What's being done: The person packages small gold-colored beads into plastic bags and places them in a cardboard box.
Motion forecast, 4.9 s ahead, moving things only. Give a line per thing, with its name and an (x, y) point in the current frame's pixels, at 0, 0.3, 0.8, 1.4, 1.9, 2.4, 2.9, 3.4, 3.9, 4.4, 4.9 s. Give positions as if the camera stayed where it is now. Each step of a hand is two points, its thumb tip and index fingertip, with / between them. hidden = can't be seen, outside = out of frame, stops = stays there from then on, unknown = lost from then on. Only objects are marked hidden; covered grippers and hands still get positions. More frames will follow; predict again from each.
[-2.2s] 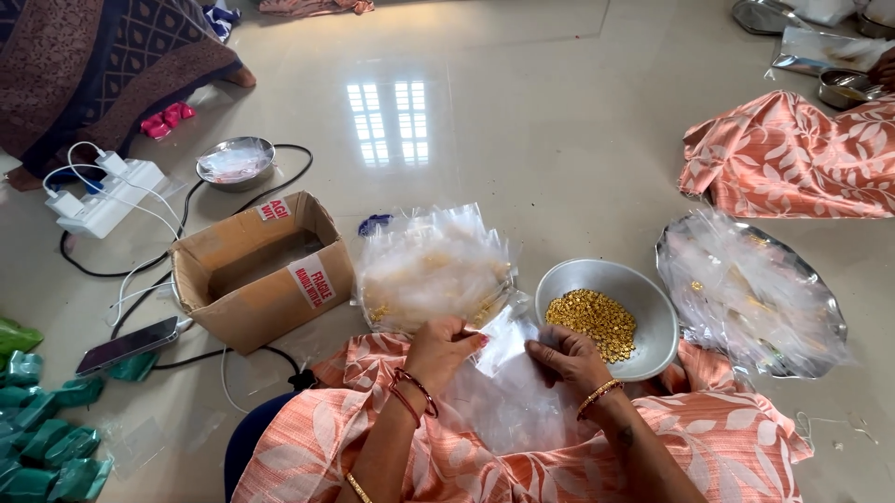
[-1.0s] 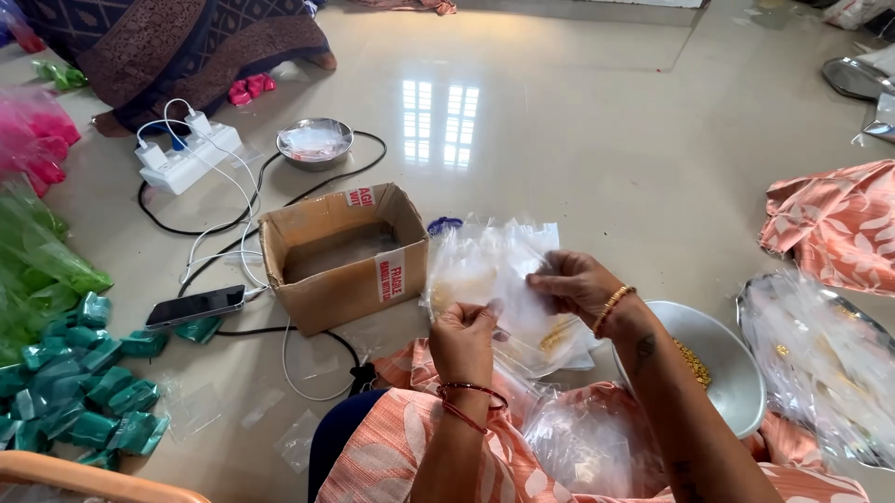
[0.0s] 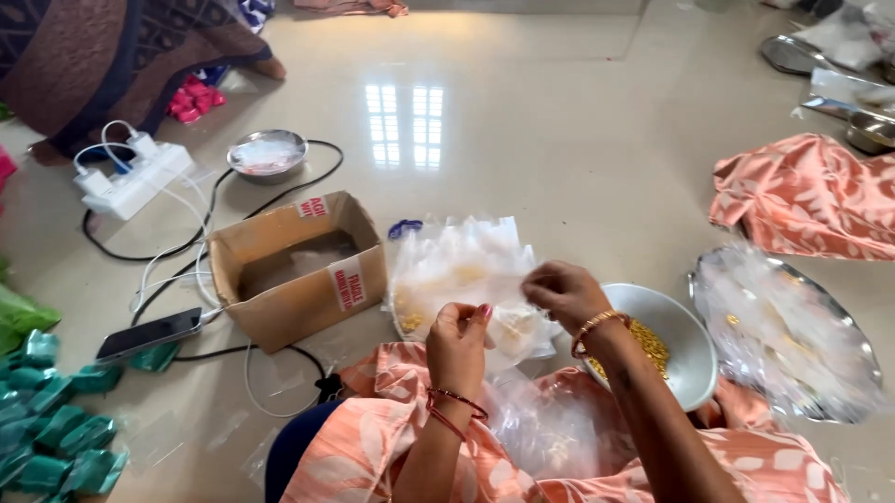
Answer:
small clear plastic bag: hidden (514, 360) (536, 340) hidden hidden hidden hidden hidden hidden hidden hidden
stack of small clear plastic bags: hidden hidden hidden hidden hidden hidden (559, 372) (517, 374) (516, 372) (511, 352) (527, 368)
loose heap of clear plastic bags: (545, 426) (545, 426) (545, 426) (545, 426) (545, 426) (542, 430) (574, 443) (571, 431) (564, 443) stops
left hand: (486, 306)/(480, 316) (492, 311)/(481, 315) (535, 341)/(509, 305) (515, 331)/(494, 317) (522, 335)/(501, 323) (513, 338)/(500, 336) (517, 345)/(513, 357) (504, 347)/(500, 349) (502, 341)/(502, 342) (492, 344)/(491, 336) (515, 354)/(514, 345)
right hand: (521, 303)/(520, 300) (530, 369)/(531, 370) (554, 358)/(560, 342) (741, 407)/(743, 403) (703, 378)/(707, 376) (538, 414)/(546, 400) (596, 360)/(592, 360) (579, 381)/(576, 377) (561, 364)/(551, 367) (566, 395)/(562, 391) (575, 361)/(564, 363)

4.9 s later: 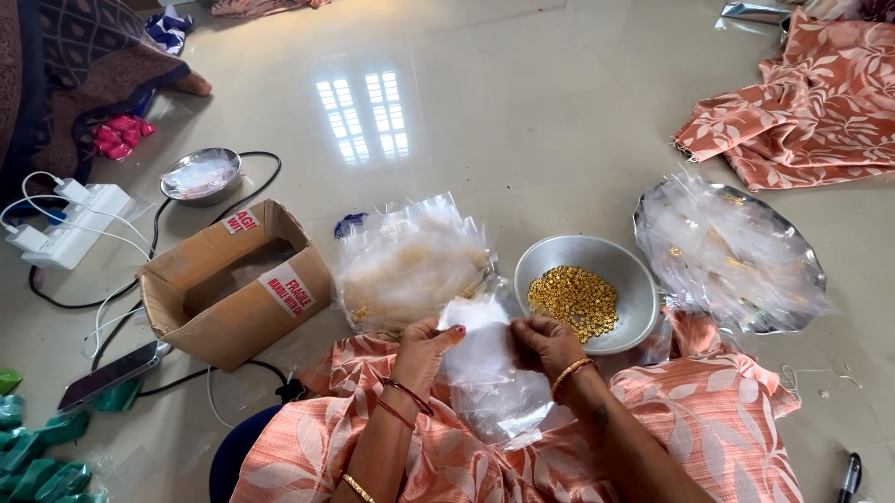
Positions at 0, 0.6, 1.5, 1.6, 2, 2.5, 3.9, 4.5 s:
stack of small clear plastic bags: (475, 340) (452, 328) (474, 336) (473, 339) (457, 326) (471, 336) (443, 322) (460, 333)
left hand: (460, 329)/(459, 320) (438, 319)/(434, 313) (455, 319)/(459, 323) (449, 319)/(455, 321) (433, 312)/(439, 311) (455, 322)/(456, 320) (431, 313)/(432, 305) (442, 315)/(441, 309)
right hand: (520, 323)/(511, 327) (543, 312)/(542, 315) (507, 329)/(506, 333) (514, 325)/(508, 327) (539, 316)/(553, 287) (520, 318)/(512, 329) (527, 319)/(521, 316) (525, 320)/(524, 321)

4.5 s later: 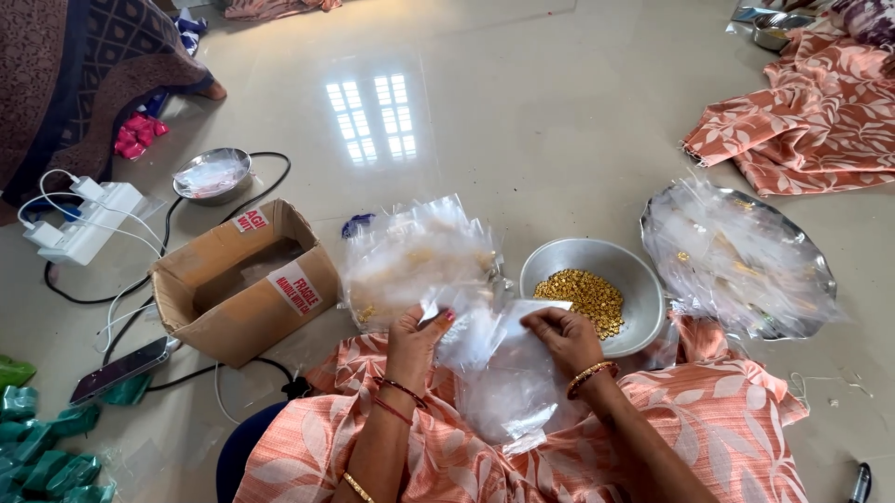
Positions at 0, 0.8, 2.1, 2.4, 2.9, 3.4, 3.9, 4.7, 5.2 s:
stack of small clear plastic bags: (466, 333) (447, 315) (503, 339) (652, 347) hidden hidden hidden hidden hidden
bunch of clear plastic bags: hidden hidden hidden hidden hidden hidden (504, 347) (525, 343) (560, 296)
left hand: (448, 315)/(447, 309) (426, 302)/(432, 302) (477, 322)/(473, 323) (453, 315)/(452, 316) (456, 320)/(457, 320) (462, 322)/(462, 326) (464, 327)/(457, 332) (498, 408)/(484, 390) (471, 339)/(475, 326)
right hand: (531, 321)/(530, 321) (520, 347)/(526, 345) (522, 330)/(522, 324) (663, 335)/(671, 309) (676, 322)/(723, 321) (562, 336)/(560, 320) (525, 347)/(527, 346) (545, 325)/(545, 324) (583, 301)/(579, 300)

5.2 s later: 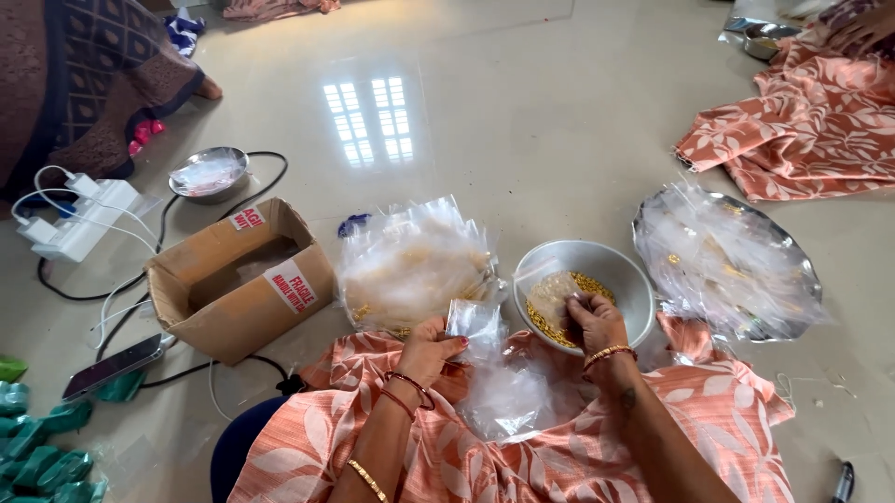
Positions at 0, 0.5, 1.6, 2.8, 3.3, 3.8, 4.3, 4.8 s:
small clear plastic bag: (474, 328) (254, 259) hidden hidden hidden hidden hidden hidden
small clear plastic bag: hidden hidden hidden hidden (459, 352) (445, 353) (458, 319) (409, 340)
bunch of clear plastic bags: (551, 296) (521, 302) hidden (501, 331) (515, 332) (512, 343) stops
left hand: (462, 337)/(466, 325) (258, 246)/(235, 248) (286, 236)/(241, 234) (462, 341)/(464, 340) (439, 329)/(442, 322) (430, 323)/(431, 320) (431, 329)/(432, 328) (412, 319)/(405, 319)
right hand: (573, 302)/(569, 300) (550, 309)/(548, 308) (506, 410)/(509, 357) (523, 321)/(516, 319) (527, 321)/(525, 327) (529, 320)/(523, 322) (533, 321)/(527, 319) (532, 329)/(526, 328)

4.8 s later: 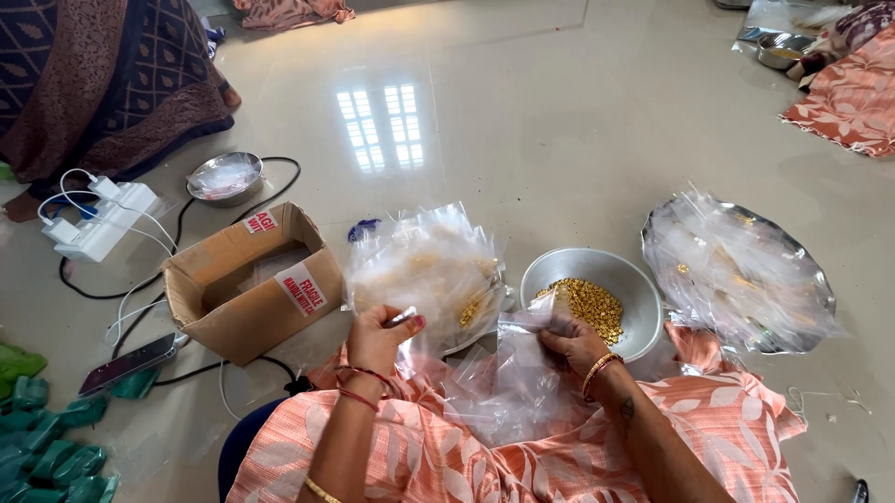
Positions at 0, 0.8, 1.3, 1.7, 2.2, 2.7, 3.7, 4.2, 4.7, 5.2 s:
small clear plastic bag: hidden hidden hidden hidden (489, 362) (327, 267) hidden hidden hidden hidden
bunch of clear plastic bags: (523, 349) (521, 349) (506, 335) (510, 329) (522, 319) (522, 316) (511, 316) (505, 312) (531, 318) (534, 318)
left hand: (420, 321)/(413, 321) (260, 250)/(233, 257) (476, 349)/(476, 351) (481, 356)/(473, 348) (468, 364)/(467, 353) (305, 278)/(303, 269) (505, 347)/(494, 355) (480, 341)/(479, 347) (463, 350)/(441, 349) (464, 364)/(457, 356)
right hand: (541, 333)/(535, 332) (538, 339)/(534, 338) (532, 332)/(522, 328) (530, 332)/(523, 332) (545, 318)/(540, 319) (546, 324)/(539, 325) (527, 319)/(521, 330) (531, 319)/(525, 325) (549, 311)/(544, 307) (553, 309)/(548, 305)

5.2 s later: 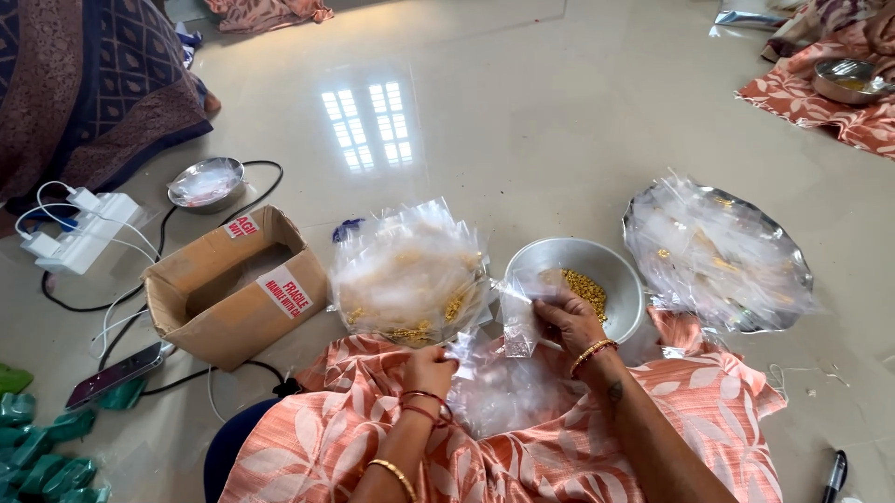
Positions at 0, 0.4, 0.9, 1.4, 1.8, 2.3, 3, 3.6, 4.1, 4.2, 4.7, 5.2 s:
bunch of clear plastic bags: (520, 313) (485, 348) (535, 302) (523, 311) (485, 358) (535, 309) (538, 301) (507, 353) (505, 361) (504, 361) (416, 309) (306, 276)
small clear plastic bag: hidden hidden hidden hidden hidden hidden (477, 348) (442, 326) (228, 251) (236, 267) (285, 298) hidden
left hand: (453, 362)/(446, 354) (468, 344)/(474, 334) (479, 395)/(464, 373) (458, 351)/(452, 342) (470, 339)/(469, 331) (496, 393)/(484, 375) (456, 336)/(450, 333) (421, 311)/(423, 308) (214, 256)/(211, 252) (218, 260)/(217, 259) (268, 300)/(272, 297) (302, 286)/(296, 285)
right hand: (539, 304)/(534, 299) (500, 342)/(492, 329) (544, 301)/(556, 274) (531, 308)/(530, 291) (496, 346)/(494, 335) (544, 299)/(544, 272) (544, 300)/(537, 294) (513, 339)/(511, 337) (512, 349)/(508, 341) (509, 348)/(505, 340) (426, 304)/(419, 293) (382, 298)/(395, 274)

